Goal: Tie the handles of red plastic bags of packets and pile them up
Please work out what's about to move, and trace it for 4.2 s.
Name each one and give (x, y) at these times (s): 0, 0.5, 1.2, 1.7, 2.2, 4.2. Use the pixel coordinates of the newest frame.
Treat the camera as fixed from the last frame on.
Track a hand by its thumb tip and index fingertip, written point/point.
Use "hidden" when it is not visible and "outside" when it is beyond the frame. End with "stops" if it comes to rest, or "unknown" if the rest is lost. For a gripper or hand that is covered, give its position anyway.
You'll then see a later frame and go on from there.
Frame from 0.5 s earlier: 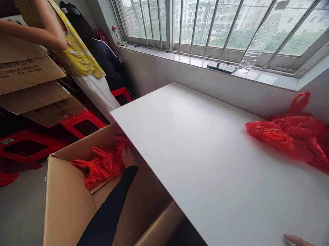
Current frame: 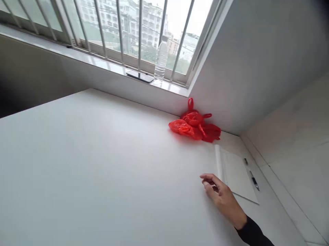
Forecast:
red plastic bag of packets: (185, 128) (189, 130) (204, 159) (207, 164) (215, 162) (208, 168)
right hand: (208, 183)/(204, 178) (195, 149)/(192, 145) (230, 163)/(227, 161) (243, 161)/(243, 158) (249, 146)/(241, 140) (229, 197)/(213, 191)

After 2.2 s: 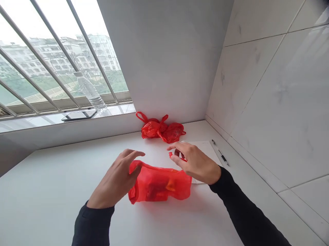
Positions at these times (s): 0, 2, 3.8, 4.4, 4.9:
red plastic bag of packets: (160, 184) (162, 189) (160, 187) (161, 190) (163, 190)
right hand: (175, 156)/(169, 151) (182, 215)/(169, 215) (174, 178)/(176, 181) (174, 204)/(169, 204) (173, 187)/(168, 178)

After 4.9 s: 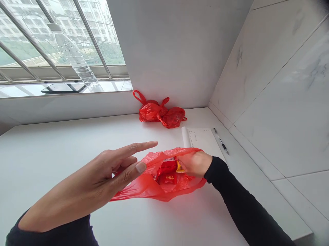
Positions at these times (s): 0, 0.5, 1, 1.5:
red plastic bag of packets: (164, 175) (164, 174) (164, 174) (174, 169)
left hand: (144, 163)/(147, 145) (147, 164)/(147, 145) (141, 169)/(146, 142) unknown
right hand: (172, 171)/(166, 162) (171, 166)/(159, 163) (174, 179)/(169, 184) (183, 149)/(177, 134)

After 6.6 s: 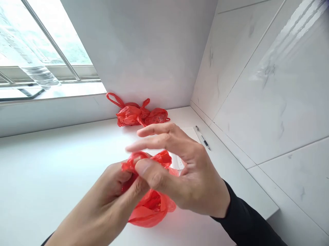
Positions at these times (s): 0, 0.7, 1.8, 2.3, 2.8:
red plastic bag of packets: (152, 202) (132, 193) (144, 174) (147, 161) (151, 159)
left hand: (150, 183)/(132, 194) (135, 150)/(142, 158) unknown
right hand: (143, 165)/(129, 154) (144, 163)/(140, 170) (158, 136)/(159, 142) (167, 134)/(169, 138) (169, 132)/(171, 136)

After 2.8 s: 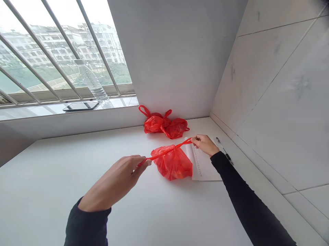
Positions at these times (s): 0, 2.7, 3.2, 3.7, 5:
red plastic bag of packets: (155, 124) (155, 124) (152, 124) hidden (171, 169)
right hand: (190, 140)/(191, 144) (164, 165)/(162, 169) (163, 163)/(160, 165) unknown

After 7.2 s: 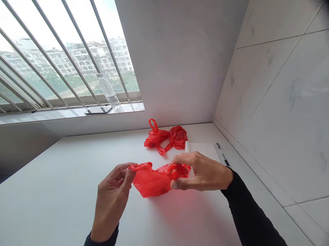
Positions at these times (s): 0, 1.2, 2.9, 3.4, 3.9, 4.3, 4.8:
red plastic bag of packets: (155, 181) (164, 189) (161, 185) (165, 184) (169, 188) (168, 186) (167, 183)
left hand: (136, 169)/(135, 167) (150, 175)/(157, 160) (135, 188)/(133, 161) unknown
right hand: (173, 187)/(173, 178) (167, 184)/(164, 187) (170, 181)/(173, 185) (167, 189)/(164, 193) (170, 178)/(171, 180) (169, 175)/(170, 175) (174, 162)/(177, 165)

